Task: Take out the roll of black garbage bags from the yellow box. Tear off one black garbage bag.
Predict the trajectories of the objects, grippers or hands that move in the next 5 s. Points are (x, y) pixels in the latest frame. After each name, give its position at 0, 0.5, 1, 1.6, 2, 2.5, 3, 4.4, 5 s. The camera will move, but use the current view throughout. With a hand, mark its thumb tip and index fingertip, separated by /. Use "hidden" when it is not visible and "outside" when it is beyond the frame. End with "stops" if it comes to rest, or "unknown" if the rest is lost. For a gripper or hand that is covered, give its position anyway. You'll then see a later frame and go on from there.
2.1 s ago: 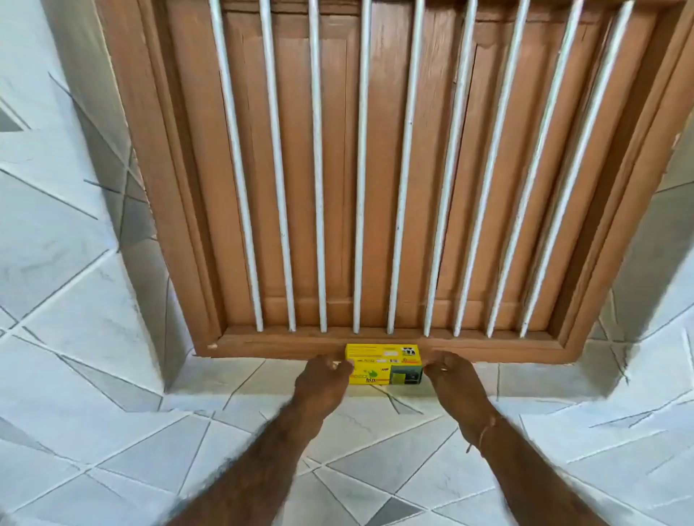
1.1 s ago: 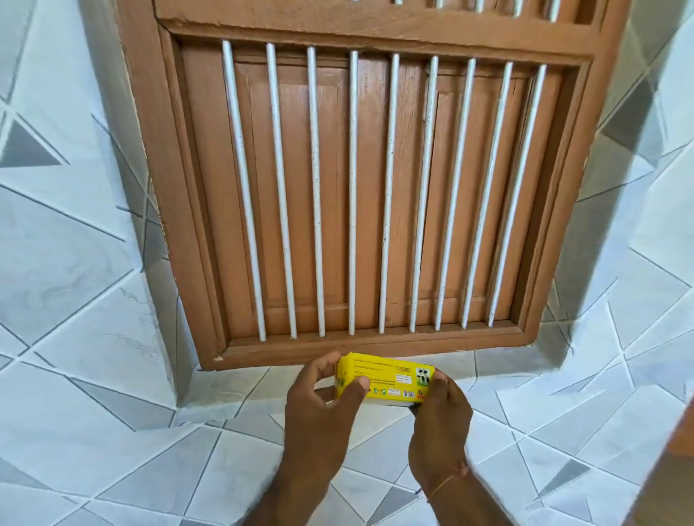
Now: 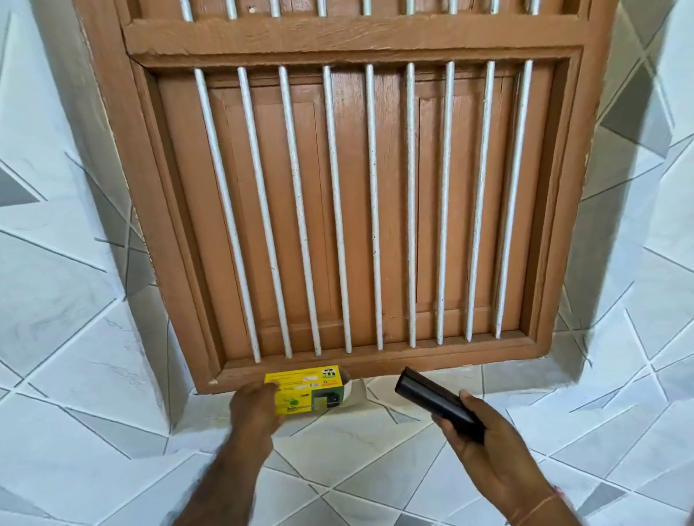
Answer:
roll of black garbage bags: (439, 403) (415, 427) (375, 424) (405, 453) (407, 444) (442, 444) (415, 448) (428, 444) (417, 452)
black garbage bag: hidden hidden hidden (323, 427) (298, 465) (316, 462) (344, 502) (357, 472) (367, 478)
left hand: (281, 385)/(277, 384) (373, 385)/(365, 370) (368, 405)/(377, 405) (257, 398)/(262, 402) (337, 370)/(344, 364) (323, 401)/(304, 420) (393, 421)/(393, 426) (351, 432)/(315, 444) (377, 412)/(368, 429)
right hand: (456, 396)/(449, 397) (431, 406)/(435, 407) (370, 417)/(358, 410) (390, 422)/(371, 419) (373, 438)/(363, 418) (414, 418)/(397, 417) (384, 430)/(367, 412) (402, 403)/(389, 405) (386, 419)/(379, 402)

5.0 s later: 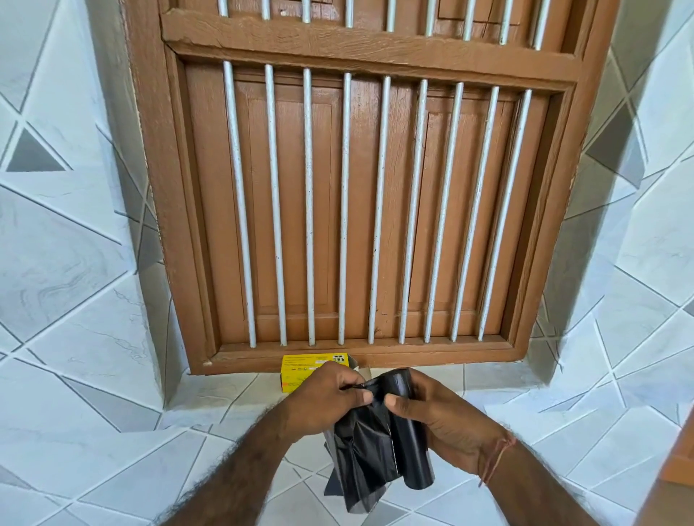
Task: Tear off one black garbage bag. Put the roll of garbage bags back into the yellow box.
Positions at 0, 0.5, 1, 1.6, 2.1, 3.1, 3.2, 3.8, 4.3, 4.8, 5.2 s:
yellow cardboard box: (313, 369) (313, 369) (313, 369) (313, 369) (313, 369) (313, 369) (313, 369) (313, 369) (335, 362) (363, 362) (340, 369)
roll of black garbage bags: (408, 428) (394, 423) (388, 419) (390, 421) (383, 419) (379, 423) (379, 423) (434, 394) (452, 405) (412, 333) (389, 367)
black garbage bag: (361, 450) (355, 446) (352, 442) (355, 442) (350, 438) (348, 444) (347, 443) (319, 458) (334, 443) (342, 457) (333, 460)
left hand: (371, 394)/(364, 407) (361, 384)/(353, 401) (363, 380)/(353, 397) (361, 385)/(347, 396) (352, 379)/(343, 394) (351, 385)/(339, 399) (352, 385)/(342, 399) (338, 398)/(335, 359) (330, 379)/(355, 361) (363, 397)/(361, 345) (355, 404)/(348, 346)
right hand: (381, 398)/(375, 384) (371, 391)/(365, 377) (371, 383)/(361, 372) (368, 390)/(360, 379) (364, 385)/(355, 373) (361, 389)/(352, 379) (358, 390)/(348, 380) (420, 367)/(426, 354) (427, 387)/(434, 368) (415, 328)/(431, 321) (393, 359)/(408, 343)

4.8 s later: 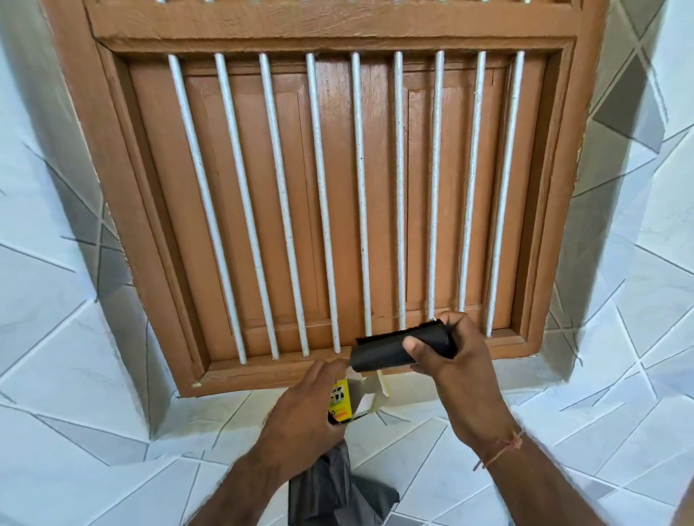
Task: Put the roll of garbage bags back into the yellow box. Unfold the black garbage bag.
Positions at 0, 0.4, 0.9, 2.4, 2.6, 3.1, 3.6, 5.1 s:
yellow cardboard box: (329, 403) (306, 413) (315, 409) (344, 406) (349, 404) (366, 397) (361, 379) (361, 393)
roll of black garbage bags: (403, 346) (378, 388) (343, 401) hidden hidden hidden hidden hidden
black garbage bag: (334, 490) (322, 498) (328, 492) (358, 503) (362, 500) (360, 485) (369, 464) outside
left hand: (356, 418)/(351, 360) (346, 429)/(334, 364) (358, 427)/(344, 362) (384, 412)/(365, 358) (384, 414)/(372, 357) (346, 409)/(345, 384) (343, 380)/(348, 377) outside
right hand: (406, 340)/(425, 330) (382, 378)/(399, 358) (359, 393)/(374, 354) (361, 401)/(362, 394) (377, 390)/(376, 390) (408, 381)/(399, 383) (382, 392)/(377, 365) outside

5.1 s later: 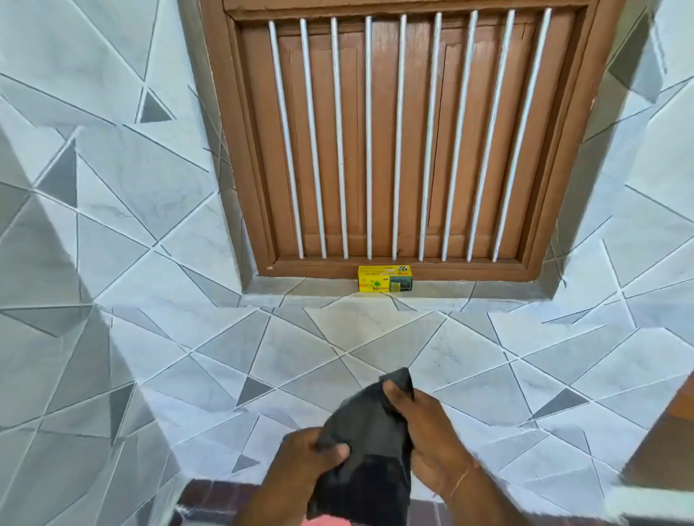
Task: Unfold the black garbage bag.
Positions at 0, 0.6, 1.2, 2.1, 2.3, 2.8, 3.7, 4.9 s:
black garbage bag: (367, 453) outside outside outside outside outside outside outside
left hand: (357, 448)/(351, 448) (227, 494)/(204, 487) outside outside outside outside outside outside
right hand: (381, 385)/(372, 397) outside outside outside outside outside outside outside

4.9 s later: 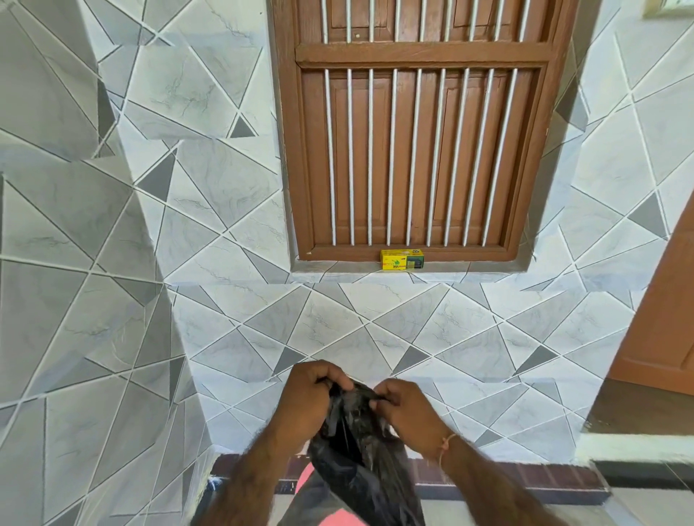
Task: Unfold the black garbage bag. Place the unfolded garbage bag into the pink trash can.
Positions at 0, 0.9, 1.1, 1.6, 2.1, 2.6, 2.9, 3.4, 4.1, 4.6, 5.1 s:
black garbage bag: (361, 456) (365, 431) (386, 442) (390, 354) (388, 520) (390, 465) (391, 476) (400, 525) (314, 460) (295, 420) (288, 425)
left hand: (321, 387)/(348, 391) (309, 402)/(294, 395) (305, 445)/(318, 431) (282, 348)/(279, 319) (287, 481)/(285, 470) (298, 457)/(293, 437) (305, 475)/(304, 445) (297, 483)/(297, 483) (231, 449)/(224, 436) (208, 440)/(209, 419) (206, 440)/(217, 416)
right hand: (373, 406)/(372, 407) (444, 414)/(445, 408) (478, 414)/(466, 391) (507, 343)/(502, 331) (478, 473)/(485, 463) (491, 455)/(486, 436) (486, 479)/(479, 448) (485, 477)/(487, 471) (405, 424)/(396, 411) (379, 405)/(388, 412) (368, 399)/(369, 392)

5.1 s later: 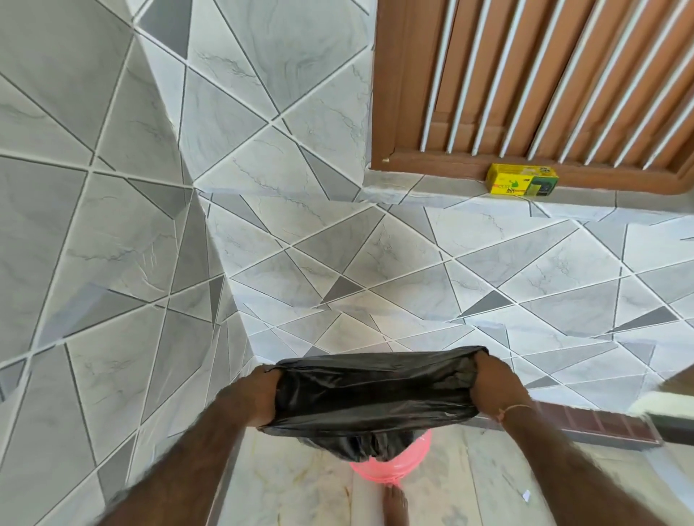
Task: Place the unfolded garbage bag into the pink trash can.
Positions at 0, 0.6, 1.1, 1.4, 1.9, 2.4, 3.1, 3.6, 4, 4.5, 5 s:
black garbage bag: (372, 399) (386, 415) (402, 380) (397, 374) (395, 401) (388, 414) (383, 430) (384, 416) (383, 420) (382, 431) (376, 426)
left hand: (273, 410)/(281, 376) (304, 418)/(305, 397) (357, 372)/(347, 369) (375, 370)/(356, 379) (379, 408)/(371, 403) (343, 425)/(340, 415) (338, 430)/(332, 425) (355, 385)/(354, 387) (343, 391)/(341, 406) (346, 444)/(348, 442) (332, 448)/(334, 442)
right hand: (477, 378)/(473, 365) (472, 384)/(469, 380) (462, 383)/(457, 375) (438, 388)/(431, 378) (430, 401)/(426, 394) (437, 417)/(437, 406) (433, 419)/(435, 424) (410, 383)/(413, 388) (412, 384)/(412, 400) (429, 430)/(424, 433) (421, 440)/(414, 443)

